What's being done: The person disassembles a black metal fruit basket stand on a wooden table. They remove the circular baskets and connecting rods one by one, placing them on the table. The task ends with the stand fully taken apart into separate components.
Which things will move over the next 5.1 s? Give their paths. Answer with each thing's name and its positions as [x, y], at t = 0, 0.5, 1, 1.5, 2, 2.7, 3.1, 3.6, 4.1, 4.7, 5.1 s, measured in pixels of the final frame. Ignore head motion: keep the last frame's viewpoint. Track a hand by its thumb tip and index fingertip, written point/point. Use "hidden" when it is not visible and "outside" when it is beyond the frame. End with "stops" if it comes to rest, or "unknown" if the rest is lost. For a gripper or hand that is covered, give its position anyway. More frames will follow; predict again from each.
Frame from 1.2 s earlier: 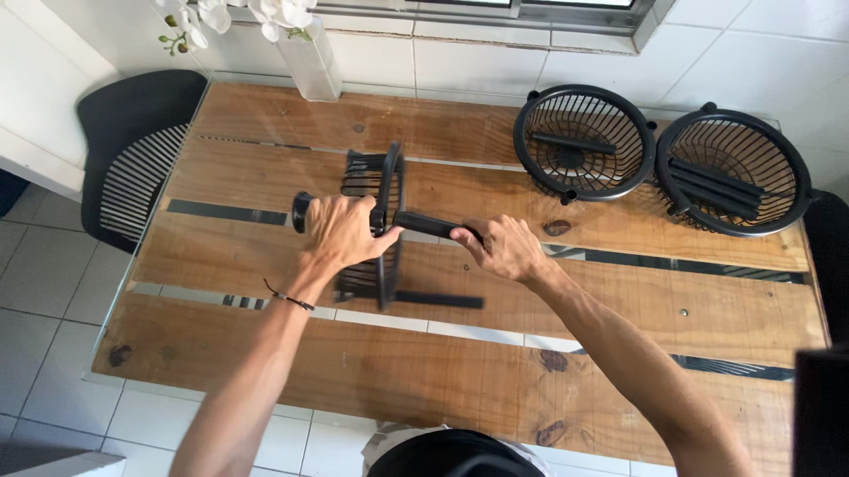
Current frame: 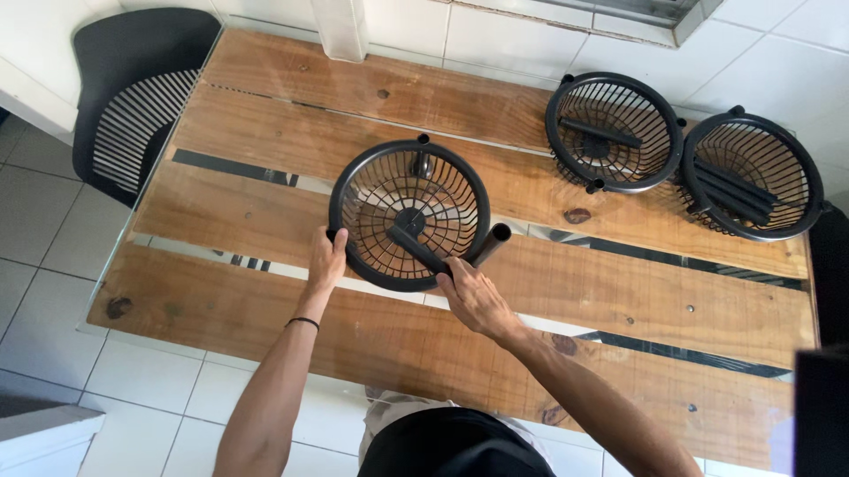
black round basket with caster wheels: [410, 216] [426, 225] [426, 225] [426, 225] [426, 225] [426, 225] [426, 225] [426, 225] [426, 225] [420, 213] [420, 177]
black connecting rod: [423, 253] [407, 233] [641, 158] [631, 155] [601, 161] [615, 152] stops
black connecting rod: [487, 248] [503, 254] [503, 254] [503, 254] [503, 254] [503, 254] [503, 254] [502, 259] [504, 259] [493, 245] [495, 202]
left hand: [345, 227]/[335, 226] [370, 215]/[368, 195] [548, 151]/[542, 134] [567, 151]/[560, 141] [562, 165]/[553, 158] [601, 179]/[597, 159] [568, 290]/[558, 253] [465, 302]/[473, 287] [469, 294]/[475, 271] [493, 286]/[471, 250] [476, 251]/[461, 226]
right hand: [440, 275]/[445, 272] [433, 265]/[440, 229] [657, 186]/[689, 157] [651, 176]/[672, 164] [613, 175]/[620, 174] [600, 191]/[615, 168] [561, 260]/[548, 217] [498, 269]/[496, 245] [497, 269]/[495, 249] [486, 258]/[486, 243] [479, 218]/[482, 203]

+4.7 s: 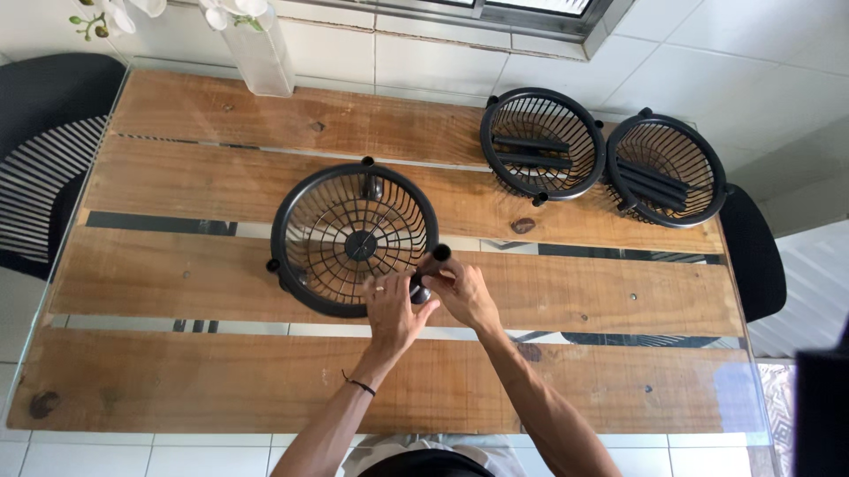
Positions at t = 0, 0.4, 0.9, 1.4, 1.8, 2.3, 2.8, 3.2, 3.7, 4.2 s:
black round basket with caster wheels: [356, 241] [349, 206] [344, 199] [349, 179] [358, 164] [372, 198] [382, 200] [374, 212] [369, 210] [365, 209]
black connecting rod: [430, 266] [423, 227] [422, 222] [435, 213] [460, 202] [465, 225] [458, 252] [458, 243] [457, 236] [455, 228]
left hand: [438, 304]/[412, 271] [416, 273]/[396, 251] [400, 264]/[362, 240] [402, 254]/[371, 244] [412, 241]/[380, 216] [408, 248]/[383, 226] [406, 248]/[378, 221] [409, 242]/[366, 232] [409, 241]/[368, 227] [410, 235]/[371, 218]
right hand: [426, 278]/[424, 263] [411, 242]/[412, 227] [415, 220]/[412, 215] [436, 204]/[429, 200] [463, 193]/[452, 195] [452, 222]/[450, 212] [448, 253]/[466, 269] [443, 245]/[459, 252] [442, 249]/[463, 236] [441, 233]/[460, 228]

